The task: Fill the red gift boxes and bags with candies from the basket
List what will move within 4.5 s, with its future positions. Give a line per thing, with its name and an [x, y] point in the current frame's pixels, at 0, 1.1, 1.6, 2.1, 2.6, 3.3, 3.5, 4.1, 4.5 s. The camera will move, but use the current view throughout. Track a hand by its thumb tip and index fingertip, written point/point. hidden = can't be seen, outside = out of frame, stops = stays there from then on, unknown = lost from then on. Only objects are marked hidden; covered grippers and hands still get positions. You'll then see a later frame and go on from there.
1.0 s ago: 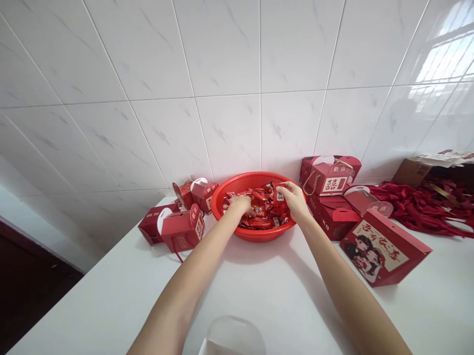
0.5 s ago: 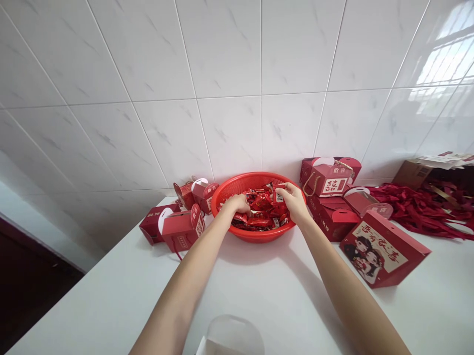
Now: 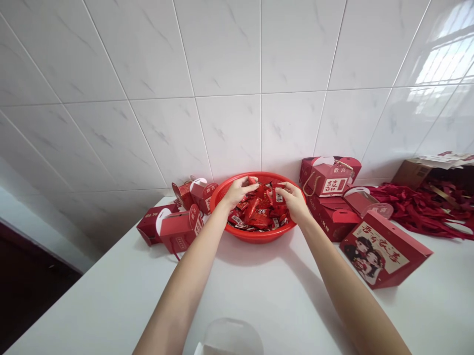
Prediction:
bunch of red and yellow candy packets: [278, 195] [265, 198] [270, 196] [271, 197] [271, 198] [272, 196] [275, 195] [281, 211] [271, 250]
red candy packet: hidden hidden hidden hidden hidden [250, 202] [252, 200] [232, 219] hidden
left hand: [260, 186]/[257, 183] [265, 192]/[260, 198] [246, 194]/[245, 199] [245, 221]/[246, 211] [244, 218]/[245, 209] [258, 192]/[255, 189] [255, 193]/[255, 191] [228, 208]/[237, 203] outside
right hand: [273, 187]/[276, 187] [263, 197]/[263, 197] [265, 193]/[267, 196] [266, 194]/[268, 197] [267, 195]/[268, 199] [268, 194]/[268, 195] [272, 190]/[272, 194] [283, 206]/[281, 204] [276, 245]/[277, 236]

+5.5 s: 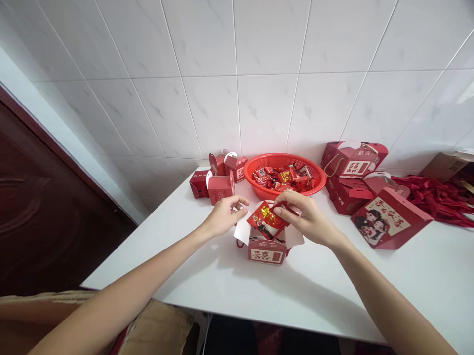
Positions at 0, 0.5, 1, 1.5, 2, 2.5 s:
bunch of red and yellow candy packets: [268, 220] [265, 219] [267, 237] hidden hidden hidden
left hand: [249, 210]/[249, 207] [251, 213]/[251, 212] [255, 212]/[251, 212] [266, 231]/[274, 221] [263, 230]/[263, 202] [263, 228]/[264, 222]
right hand: [275, 208]/[273, 211] [271, 212]/[265, 211] [282, 221]/[275, 217] [280, 242]/[276, 220] [287, 228]/[285, 223] [288, 239]/[293, 254]

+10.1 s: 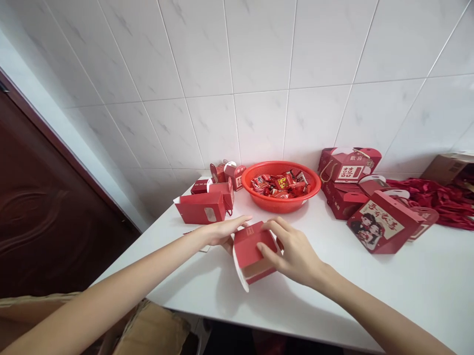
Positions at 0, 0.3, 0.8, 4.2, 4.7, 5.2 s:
red gift box with rounded flaps: [256, 253] [266, 231] [272, 232] stops
left hand: [256, 215]/[255, 236] [258, 235]/[261, 209] [259, 220]/[259, 227] [281, 197]/[277, 191] [288, 192]/[280, 194] [289, 196]/[277, 194]
right hand: [263, 241]/[263, 233] [287, 226]/[277, 221] [293, 227]/[277, 238] unknown

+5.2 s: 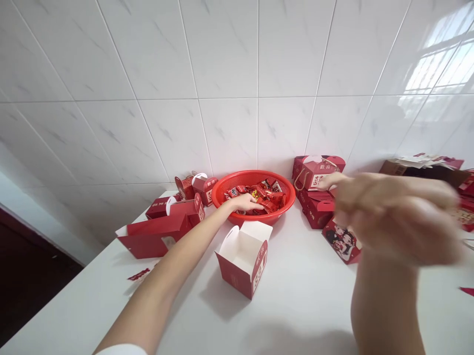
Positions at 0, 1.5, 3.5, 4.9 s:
bunch of red candy packets: hidden [267, 183] [246, 216] [242, 264]
white card with red print: [141, 276] [141, 276] [141, 276] [176, 230]
left hand: [265, 212]/[252, 211] [250, 191]/[252, 195] unknown
right hand: [409, 203]/[359, 228] [263, 185]/[263, 185] [251, 222]/[246, 212] [234, 257]/[217, 219]

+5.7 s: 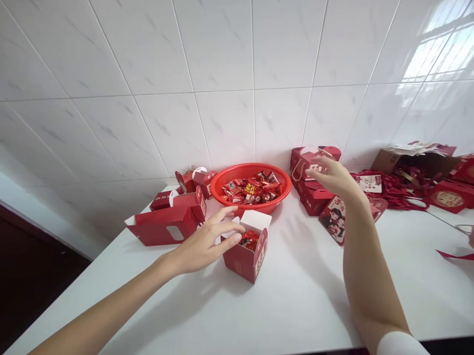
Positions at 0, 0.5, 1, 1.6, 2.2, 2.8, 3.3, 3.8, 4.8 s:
red gift box with rounded flaps: [247, 248] [242, 252] [245, 249] [242, 254] [242, 252] [239, 254] [296, 207] [317, 174] [316, 179]
left hand: [241, 235]/[246, 237] [238, 261]/[242, 220] [236, 257]/[238, 216] [234, 251]/[238, 227] [240, 249]/[243, 235] [243, 252]/[246, 243] [238, 239]/[241, 238] [241, 267]/[246, 264] unknown
right hand: [307, 172]/[306, 162] [249, 246]/[249, 239] [266, 253]/[253, 216] unknown

